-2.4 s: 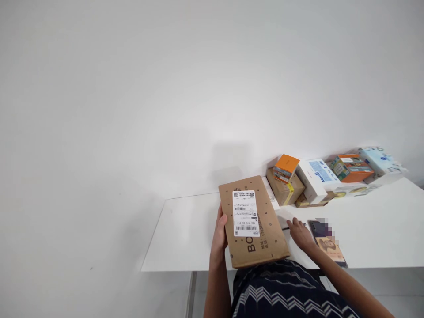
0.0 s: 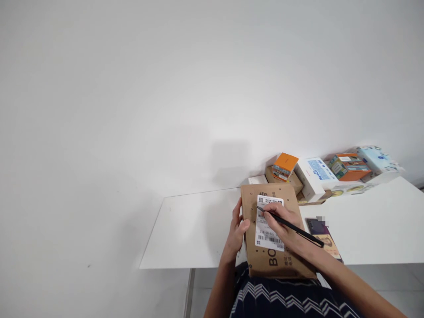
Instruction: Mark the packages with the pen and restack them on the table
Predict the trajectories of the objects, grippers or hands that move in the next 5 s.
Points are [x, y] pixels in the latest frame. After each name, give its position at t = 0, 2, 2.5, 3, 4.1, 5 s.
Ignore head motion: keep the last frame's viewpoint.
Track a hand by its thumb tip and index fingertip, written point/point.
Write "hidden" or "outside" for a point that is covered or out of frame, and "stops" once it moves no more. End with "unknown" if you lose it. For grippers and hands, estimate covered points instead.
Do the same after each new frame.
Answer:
smartphone with picture case: [324, 240] [324, 240] [324, 236] [351, 242] hidden [275, 270]

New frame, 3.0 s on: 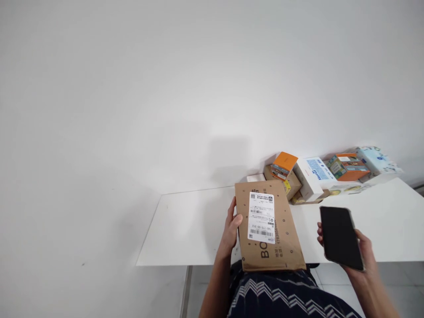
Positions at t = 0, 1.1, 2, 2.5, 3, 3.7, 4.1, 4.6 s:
brown cardboard parcel with shipping label: [268, 225] hidden [267, 224] [222, 211] [222, 212] [228, 202] [227, 198] [226, 197]
smartphone with picture case: [341, 238] hidden [260, 250] [313, 231] [318, 240] [312, 247] [321, 244] [319, 233]
right hand: [348, 225]/[324, 219] [269, 217]/[243, 226] [268, 216]/[243, 224] [319, 216]/[297, 207] [321, 235]/[307, 225] [317, 244]/[304, 237] [319, 238]/[309, 234] [307, 232]/[309, 223]

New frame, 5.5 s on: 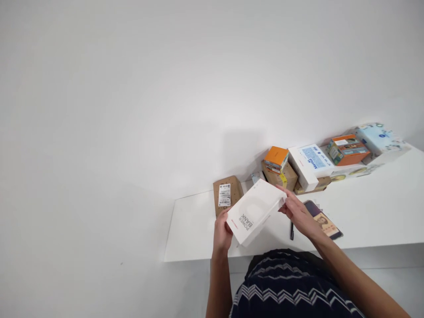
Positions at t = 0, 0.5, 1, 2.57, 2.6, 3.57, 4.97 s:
black pen: [292, 229] [292, 229] [292, 229] [292, 229] [292, 229] [292, 229] [310, 232]
flat white power bank box: [256, 212] [256, 220] [255, 218] [278, 225] [277, 223] [256, 221] [279, 227]
left hand: [226, 212]/[232, 207] [224, 210]/[234, 207] [225, 210]/[230, 214] [256, 224]/[244, 205] [255, 221]/[244, 205] unknown
right hand: [285, 198]/[276, 187] [288, 225]/[283, 217] [279, 223]/[276, 239] [292, 224]/[288, 227] [292, 223]/[287, 227] [280, 221]/[274, 233] [286, 222]/[284, 219]

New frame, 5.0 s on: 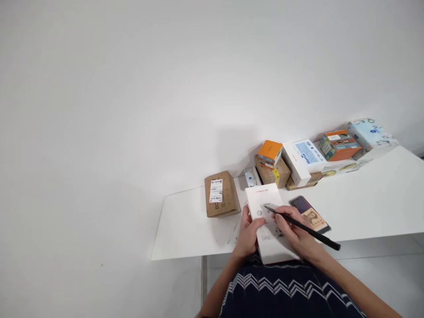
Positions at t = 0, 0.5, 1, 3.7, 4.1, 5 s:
black pen: [302, 227] [296, 226] [315, 210] [297, 201] stops
smartphone with picture case: [310, 216] [310, 216] [310, 216] [269, 231] [274, 226] [301, 220]
flat white power bank box: [270, 223] [270, 223] [268, 222] hidden hidden [209, 200]
right hand: [278, 217]/[276, 213] [274, 217]/[271, 218] [294, 202]/[290, 206] [270, 212]/[249, 221] [276, 209]/[257, 214] [299, 226]/[291, 213]

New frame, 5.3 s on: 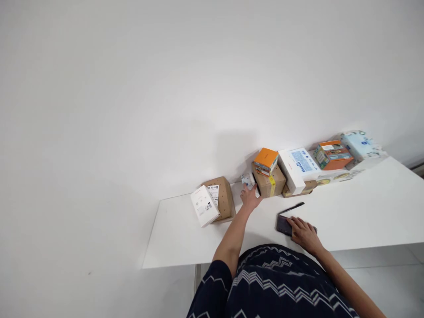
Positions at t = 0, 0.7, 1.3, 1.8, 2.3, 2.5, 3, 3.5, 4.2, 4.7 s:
smartphone with picture case: [296, 228] [304, 247] stops
small blue and white floral tissue pack: [249, 183] [249, 215] [262, 221] [258, 221] [262, 228] [258, 227] [259, 225] [264, 222] [249, 216] [245, 215]
left hand: [261, 197]/[255, 185] [232, 211]/[236, 205] [256, 227]/[249, 205] [259, 231]/[245, 204] [232, 209]/[238, 204] [228, 207]/[237, 204] [231, 212]/[237, 205] [252, 222]/[237, 203] [233, 211]/[241, 210] [233, 211]/[239, 209]
right hand: [295, 234]/[287, 220] [275, 213]/[273, 201] [277, 208]/[265, 209] [274, 210]/[258, 212] [274, 224]/[259, 214] [276, 229]/[261, 217] [277, 216]/[264, 215] [277, 210]/[263, 221] [297, 214]/[289, 208] [299, 212]/[297, 212]

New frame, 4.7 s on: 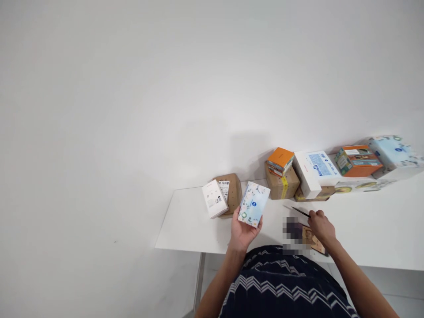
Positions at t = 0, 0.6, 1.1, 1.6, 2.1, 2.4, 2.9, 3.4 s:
black pen: [307, 215] [291, 220] [309, 224] [294, 238] [293, 237] [293, 236] [315, 220] [311, 217]
small blue and white floral tissue pack: [254, 204] [252, 203] [258, 204] [263, 206] [264, 206] [264, 206] [260, 205] [257, 204]
left hand: [242, 205]/[248, 205] [240, 206]/[247, 203] [246, 207]/[253, 203] [249, 208]/[259, 205] [250, 209]/[260, 203] [250, 209]/[260, 203] [246, 208]/[253, 203] [243, 207]/[248, 201]
right hand: [311, 217]/[309, 217] [289, 218]/[283, 206] [298, 213]/[293, 220] [273, 223]/[265, 218] [270, 220]/[265, 218] [270, 221]/[265, 219] [296, 210]/[295, 209] [326, 219]/[320, 223]

